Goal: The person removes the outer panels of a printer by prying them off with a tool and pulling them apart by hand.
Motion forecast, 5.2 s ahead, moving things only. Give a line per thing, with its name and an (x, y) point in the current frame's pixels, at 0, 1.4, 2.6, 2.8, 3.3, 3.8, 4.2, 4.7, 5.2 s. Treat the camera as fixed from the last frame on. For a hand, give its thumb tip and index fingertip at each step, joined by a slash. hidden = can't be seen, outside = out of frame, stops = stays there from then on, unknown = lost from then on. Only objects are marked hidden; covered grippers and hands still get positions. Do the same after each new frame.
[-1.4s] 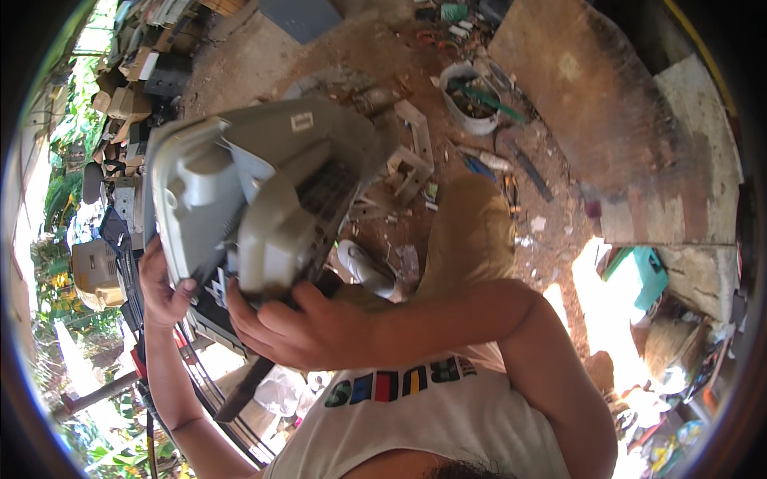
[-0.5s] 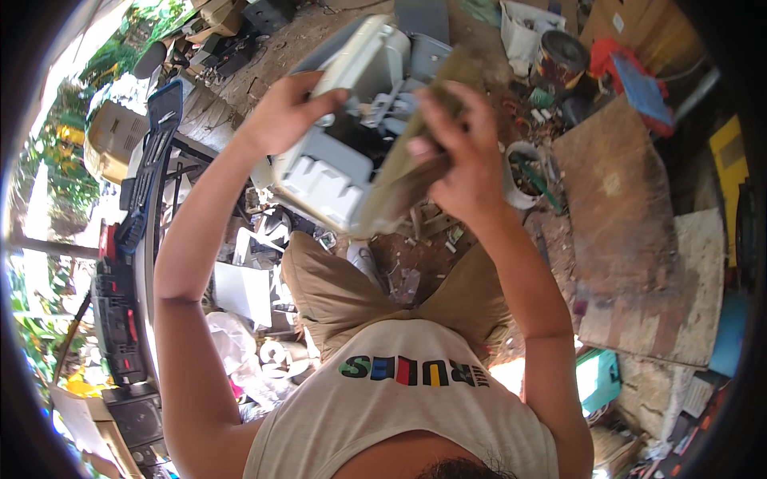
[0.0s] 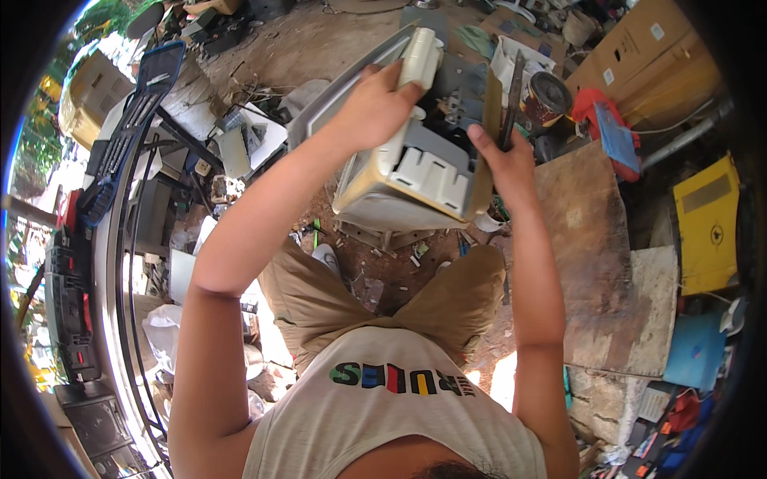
beige and gray printer: (413, 138) (408, 137) (416, 152) (423, 149) (414, 146) (406, 135) (412, 132) (414, 126) (416, 120)
dark flat metal pry tool: (513, 102) (538, 73) (546, 71) (559, 74) (553, 77) (528, 72) (504, 68) (497, 69) (478, 74)
white notched printer panel: (429, 182) (493, 169) (500, 163) (507, 165) (500, 167) (481, 151) (445, 147) (438, 147) (413, 142)
left hand: (416, 84)/(405, 73) (373, 139)/(384, 129) (394, 177)/(396, 149) (389, 144)/(398, 116) (356, 104)/(362, 78) (410, 118)/(417, 62) (393, 129)/(419, 102) (388, 158)/(408, 104) (377, 151)/(395, 85)
right hand: (474, 124)/(486, 114) (504, 101)/(509, 89) (522, 90)/(512, 96) (533, 96)/(521, 101) (527, 101)/(516, 106) (489, 95)/(489, 88) (469, 95)/(473, 93) (462, 99)/(469, 91) (444, 92)/(453, 92)

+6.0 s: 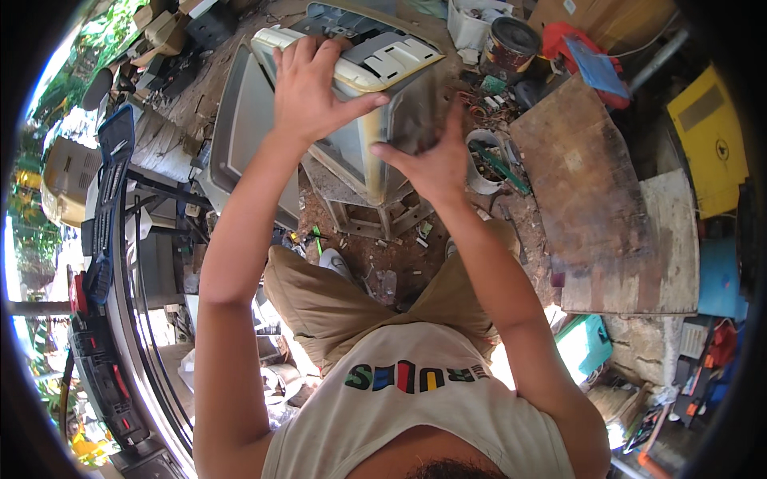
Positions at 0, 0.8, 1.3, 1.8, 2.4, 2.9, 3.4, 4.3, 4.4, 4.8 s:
beige and gray printer: (360, 102) (384, 116) (367, 111) (357, 110) (364, 106) (359, 104) (356, 103) (381, 112) stops
dark flat metal pry tool: hidden (523, 111) (575, 198) (569, 217) (422, 90) (458, 91) (463, 38) hidden hidden hidden
white notched printer panel: (401, 66) (401, 88) (364, 79) (344, 75) (404, 77) (407, 72) (408, 68) (387, 79) (386, 78) (381, 75)
left hand: (382, 98)/(344, 44) (352, 92)/(339, 39) (289, 45)/(282, 41) (274, 43)/(278, 42) (330, 48)/(322, 38) (340, 41)/(329, 31) (354, 50)/(350, 39) (340, 49)/(329, 38) (333, 50)/(322, 39) (325, 50)/(317, 41)
right hand: (380, 146)/(451, 95) (477, 132)/(488, 130) (562, 209)/(558, 189) (554, 233)/(555, 218) (439, 155)/(431, 144) (458, 147)/(450, 136) (456, 89)/(453, 91) (450, 177)/(453, 161) (448, 164)/(444, 152) (427, 163)/(424, 152)

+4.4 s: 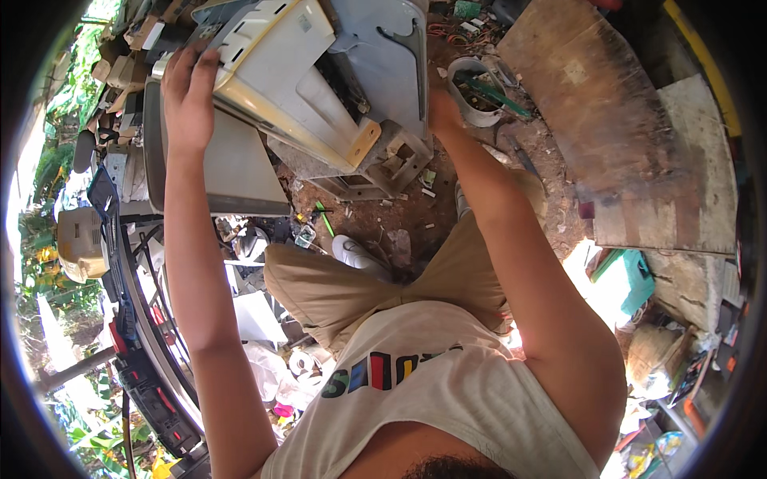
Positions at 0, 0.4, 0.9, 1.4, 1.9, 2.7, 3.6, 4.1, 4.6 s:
beige and gray printer: (294, 81) (293, 80) (268, 93) (258, 107) (267, 108) (274, 91) (278, 111) (290, 104) (302, 95)
white notched printer panel: (285, 46) (281, 45) (290, 39) (278, 64) (293, 118) (302, 120) (324, 103) (354, 82) (375, 77)
left hand: (206, 53)/(205, 43) (200, 57)/(201, 48) (208, 59)/(211, 41) (225, 47)/(226, 33) (237, 54)/(233, 44) (257, 40)/(245, 36) (242, 30)/(231, 36) (247, 24)/(241, 20) (235, 33)/(231, 38)
right hand: (426, 106)/(419, 93) (405, 110)/(399, 99) (329, 32)/outside (288, 70)/(236, 36) (275, 71)/(265, 56) (300, 89)/(289, 74) (303, 57)/outside (376, 24)/outside (378, 23)/outside

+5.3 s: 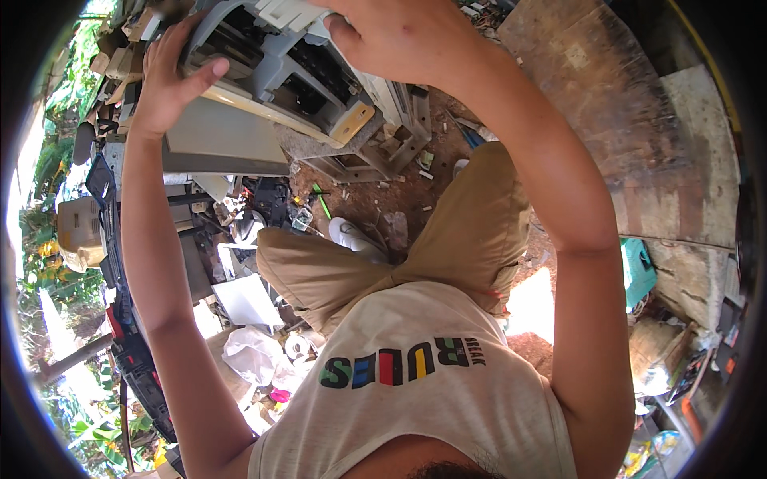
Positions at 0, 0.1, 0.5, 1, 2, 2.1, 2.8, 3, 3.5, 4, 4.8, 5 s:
beige and gray printer: (288, 72) (292, 64) (281, 65) (276, 69) (270, 77) (269, 79) (271, 83) (270, 83) (271, 85) (256, 85) (247, 80) (251, 80)
white notched printer panel: (306, 18) (306, 13) (310, 9) (333, 3) (304, 30) (303, 32) (309, 37) (310, 36) (303, 44) (312, 32) (306, 31) (298, 35)
left hand: (214, 57)/(197, 14) (227, 57)/(200, 16) (218, 75)/(189, 36) (229, 67)/(190, 25) (221, 94)/(186, 49) (219, 97)/(186, 52) (221, 92)/(186, 50) (221, 92)/(183, 52) (223, 92)/(185, 53) (223, 92)/(176, 47) (235, 98)/(175, 67) (227, 104)/(172, 71)
right hand: (342, 23)/outside (353, 22)/outside (354, 15)/outside (364, 9)/outside (361, 45)/outside (358, 49)/outside (348, 50)/outside (351, 47)/outside (349, 52)/outside (347, 51)/outside (348, 48)/(289, 1) (348, 49)/(287, 5)

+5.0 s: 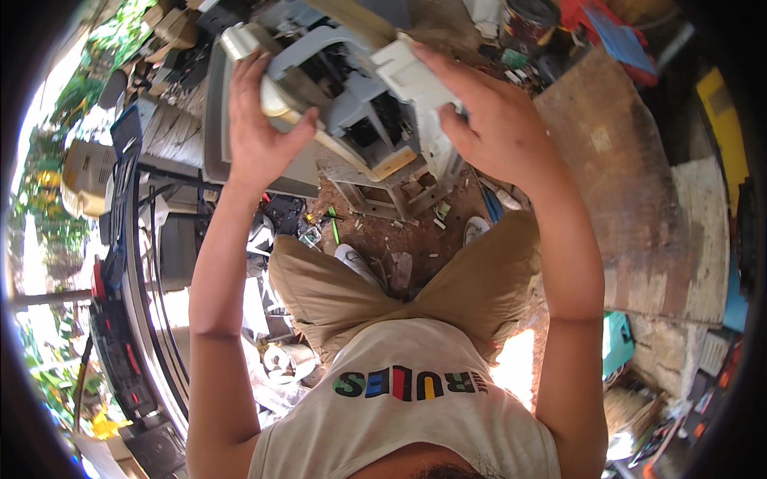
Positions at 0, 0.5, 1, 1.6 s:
beige and gray printer: (342, 96) (341, 73) (329, 68) (324, 69)
right hand: (447, 105)/(417, 48) (435, 117)/(424, 55) (442, 118)/(426, 49) (449, 123)/(433, 52)

